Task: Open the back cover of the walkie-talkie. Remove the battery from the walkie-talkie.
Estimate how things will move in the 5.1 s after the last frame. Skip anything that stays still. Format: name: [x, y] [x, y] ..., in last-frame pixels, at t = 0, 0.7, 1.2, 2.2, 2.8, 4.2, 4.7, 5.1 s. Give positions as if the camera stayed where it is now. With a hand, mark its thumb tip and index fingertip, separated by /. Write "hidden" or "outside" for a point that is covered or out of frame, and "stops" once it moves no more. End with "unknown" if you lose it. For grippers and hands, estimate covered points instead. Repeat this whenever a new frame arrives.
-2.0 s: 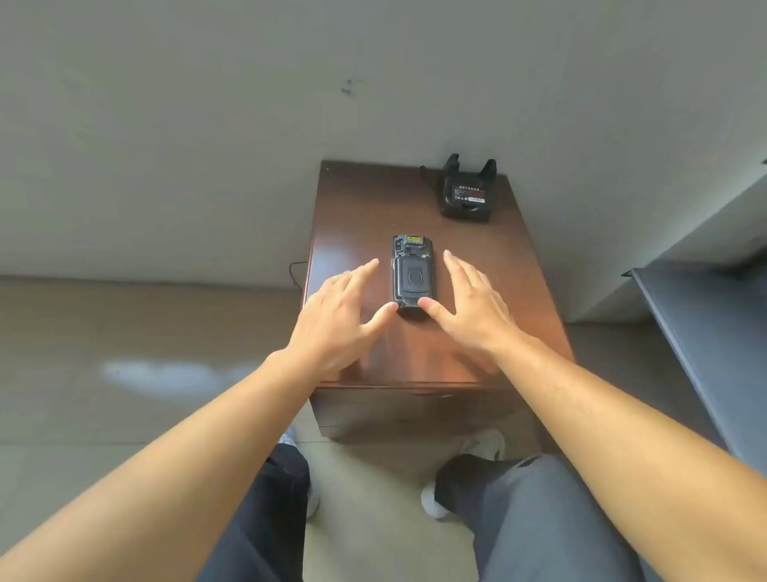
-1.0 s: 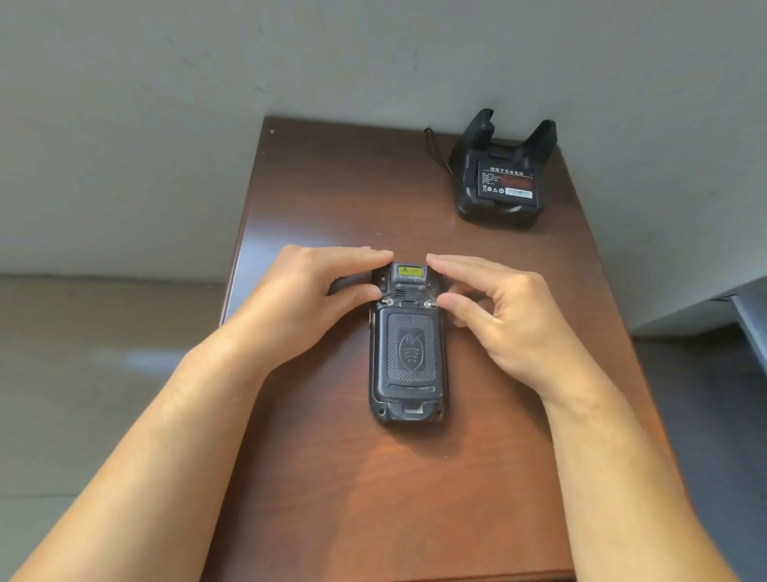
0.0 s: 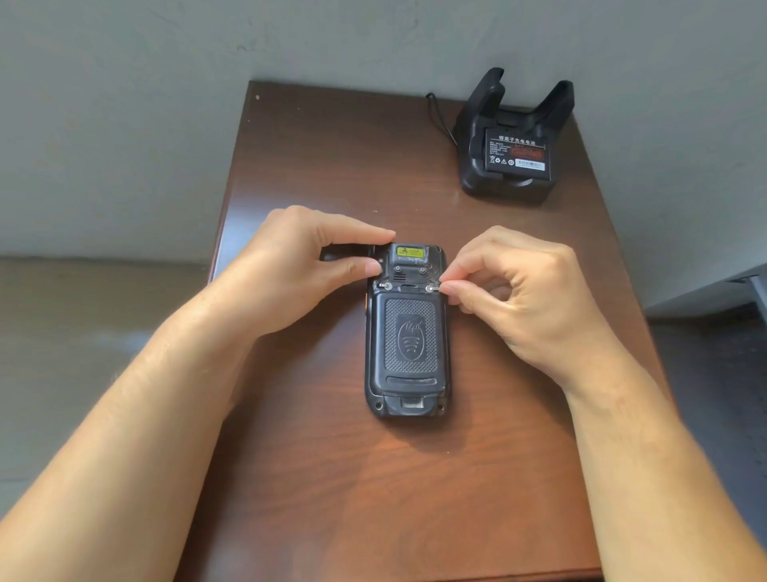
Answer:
black back cover: [410, 343] [410, 343] [410, 343] [410, 343] [410, 343] [412, 338] [489, 317] [529, 351]
left hand: [376, 267]/[394, 230] [384, 268]/[395, 234] [384, 269]/[395, 236] [343, 260]/[387, 229] [342, 255]/[388, 232] [383, 265]/[399, 229] stops
right hand: [445, 284]/[449, 283] [442, 277]/[446, 279] [439, 274]/[446, 276] [371, 267]/[383, 225] [381, 267]/[372, 211] [417, 291]/[412, 275] [506, 263]/[492, 263] [535, 307]/[525, 306]

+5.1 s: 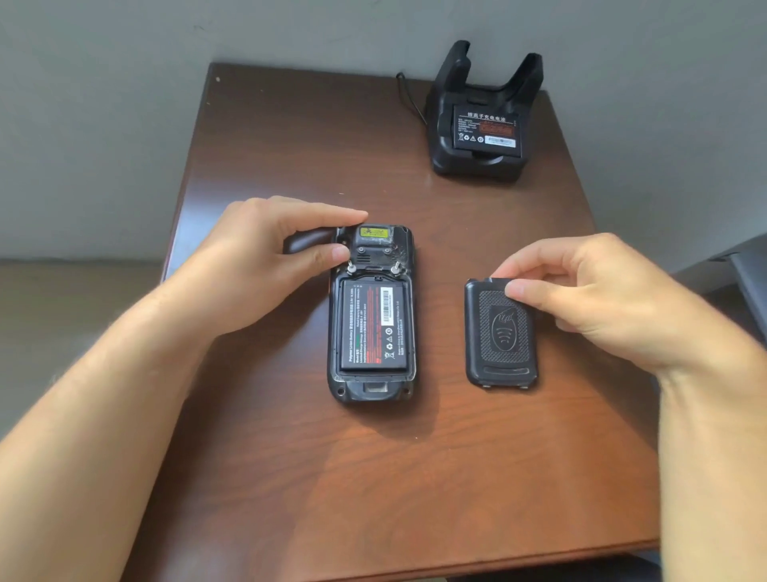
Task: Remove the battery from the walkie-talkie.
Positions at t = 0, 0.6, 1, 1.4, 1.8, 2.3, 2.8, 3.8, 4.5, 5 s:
black back cover: [501, 332] [504, 351] stops
black battery with red and white label: [374, 324] [374, 324] [374, 324] [374, 324] [374, 324] [376, 325] [377, 328] [377, 324] [378, 313] [383, 296]
left hand: [344, 249]/[365, 211] [341, 249]/[362, 208] [342, 252]/[359, 211] [367, 345]/[361, 236] [366, 374]/[356, 227] [357, 364]/[349, 293] [350, 361]/[347, 315] [345, 364]/[354, 324] [355, 332]/[367, 305] [345, 302]/[367, 289]
right hand: [506, 287]/[495, 286] [486, 281]/[489, 259] [357, 376]/[347, 271] [391, 373]/[377, 292] [397, 363]/[393, 293] [405, 359]/[400, 294] [413, 342]/[399, 300] [414, 345]/[402, 304] [397, 336]/[388, 300] [437, 282]/[411, 268]

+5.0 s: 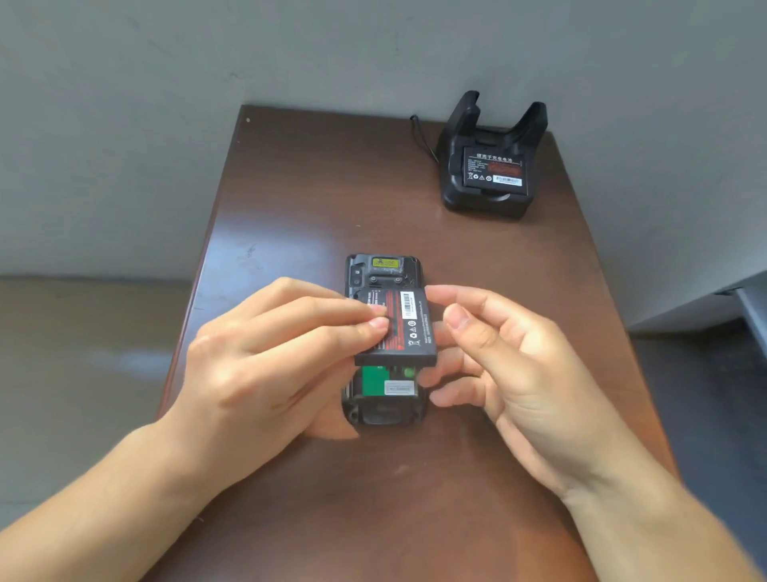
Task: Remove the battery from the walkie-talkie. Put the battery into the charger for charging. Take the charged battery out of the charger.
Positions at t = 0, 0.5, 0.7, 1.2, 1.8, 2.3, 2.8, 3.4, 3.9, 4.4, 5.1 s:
black battery with red and white label: [394, 325] [412, 343] [436, 296] [542, 261] [503, 282] stops
black battery with red and white label: [494, 170] [494, 170] [494, 170] [494, 170] [494, 170] [494, 170] [494, 170] [494, 170] [486, 166] [493, 155] [457, 235]
left hand: [360, 331]/[380, 319] [378, 467]/[371, 437] [391, 320]/[395, 256] [522, 291]/[535, 229] [489, 306]/[501, 257] [489, 312]/[494, 253] [477, 204]/[464, 144] [476, 192]/[474, 135] [470, 195]/[479, 99] [472, 196]/[483, 92] [410, 217]/[421, 237]
right hand: [446, 315]/[422, 300] [431, 330]/[424, 317] [480, 300]/[471, 285] [569, 268]/[570, 261] [527, 303]/[530, 279] [531, 296]/[533, 275] [487, 176]/[489, 133] [490, 181]/[490, 157] [485, 187]/[493, 162] [487, 186]/[501, 161] [487, 251]/[438, 207]

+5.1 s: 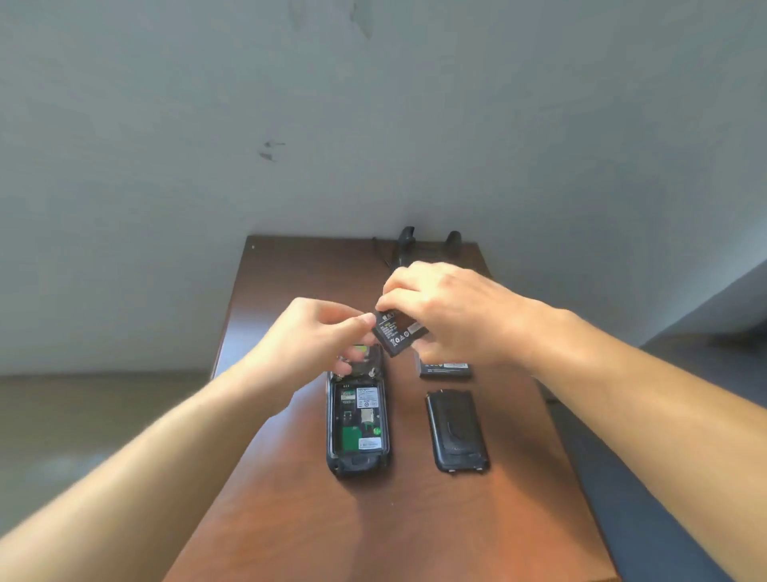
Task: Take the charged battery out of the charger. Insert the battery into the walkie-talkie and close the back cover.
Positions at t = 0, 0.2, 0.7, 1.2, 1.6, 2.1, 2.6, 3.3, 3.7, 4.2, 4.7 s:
black battery with red and white label: [401, 329] [376, 355] [355, 376] [353, 406] [355, 421] [358, 427] [357, 414] stops
left hand: [369, 319]/[378, 331] [355, 345]/[363, 356] [335, 394]/[337, 401] [347, 430]/[338, 384] [355, 449]/[343, 381] [347, 442]/[342, 396] [350, 431]/[340, 387] [351, 430]/[341, 378] [349, 430]/[342, 382] [339, 419]/[332, 382] [332, 422]/[331, 383]
right hand: [423, 338]/[389, 310] [394, 348]/[365, 335] [387, 395]/[333, 370] [353, 454]/[366, 376] [357, 460]/[368, 399] [364, 457]/[370, 419] [363, 443]/[369, 406] [357, 440]/[361, 406] [360, 438]/[360, 405] [440, 439]/[452, 382] [463, 398]/[459, 387]

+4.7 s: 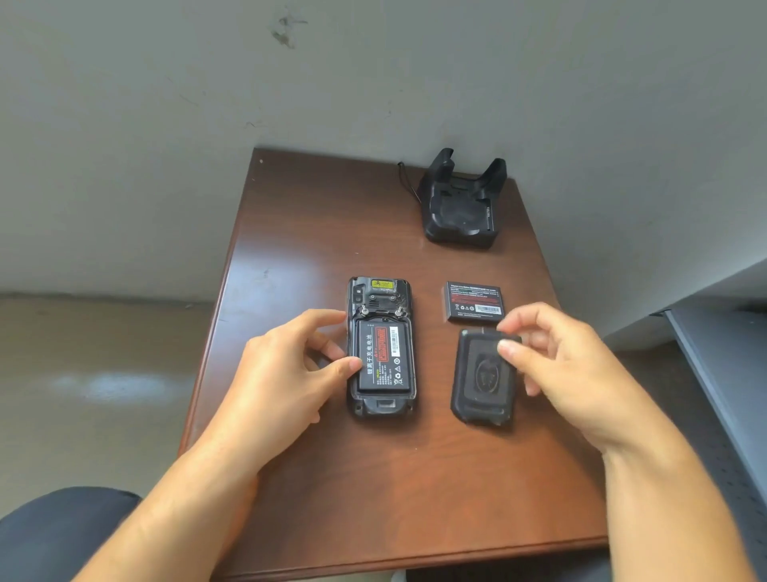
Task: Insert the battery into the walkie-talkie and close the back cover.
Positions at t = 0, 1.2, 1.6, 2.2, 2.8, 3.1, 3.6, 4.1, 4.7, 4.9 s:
black back cover: [484, 377] [385, 350] stops
left hand: [355, 361]/[355, 318] [331, 368]/[359, 305] [349, 364]/[370, 331] [380, 345]/[366, 336] [382, 342]/[362, 329] [381, 340]/[371, 304] [382, 328]/[367, 309] [379, 328]/[357, 317] [380, 329]/[365, 307] [381, 327]/[368, 297]
right hand: [499, 344]/[499, 332] [397, 325]/[398, 307] [394, 333]/[394, 310] [392, 330]/[399, 307] [392, 330]/[404, 314] [392, 329]/[404, 313] [391, 331]/[405, 313] [393, 331]/[405, 313] [430, 305]/[443, 271] [461, 317]/[469, 245]

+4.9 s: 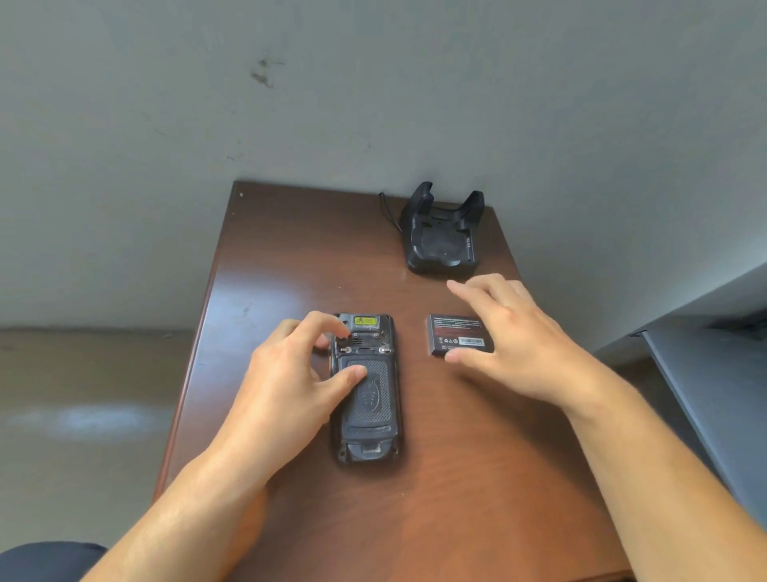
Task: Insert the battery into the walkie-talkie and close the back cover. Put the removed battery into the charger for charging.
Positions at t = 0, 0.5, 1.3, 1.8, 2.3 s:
black battery with red and white label: [459, 336] [457, 333] [461, 220] [457, 221] [453, 234]
left hand: [364, 368]/[350, 337] [364, 365]/[357, 315] [419, 264]/[423, 168] [426, 270]/[426, 171] [428, 269]/[424, 172]
right hand: [445, 353]/[450, 280] [443, 350]/[431, 308] [449, 241]/[445, 209] [451, 244]/[444, 215] [449, 251]/[444, 226]

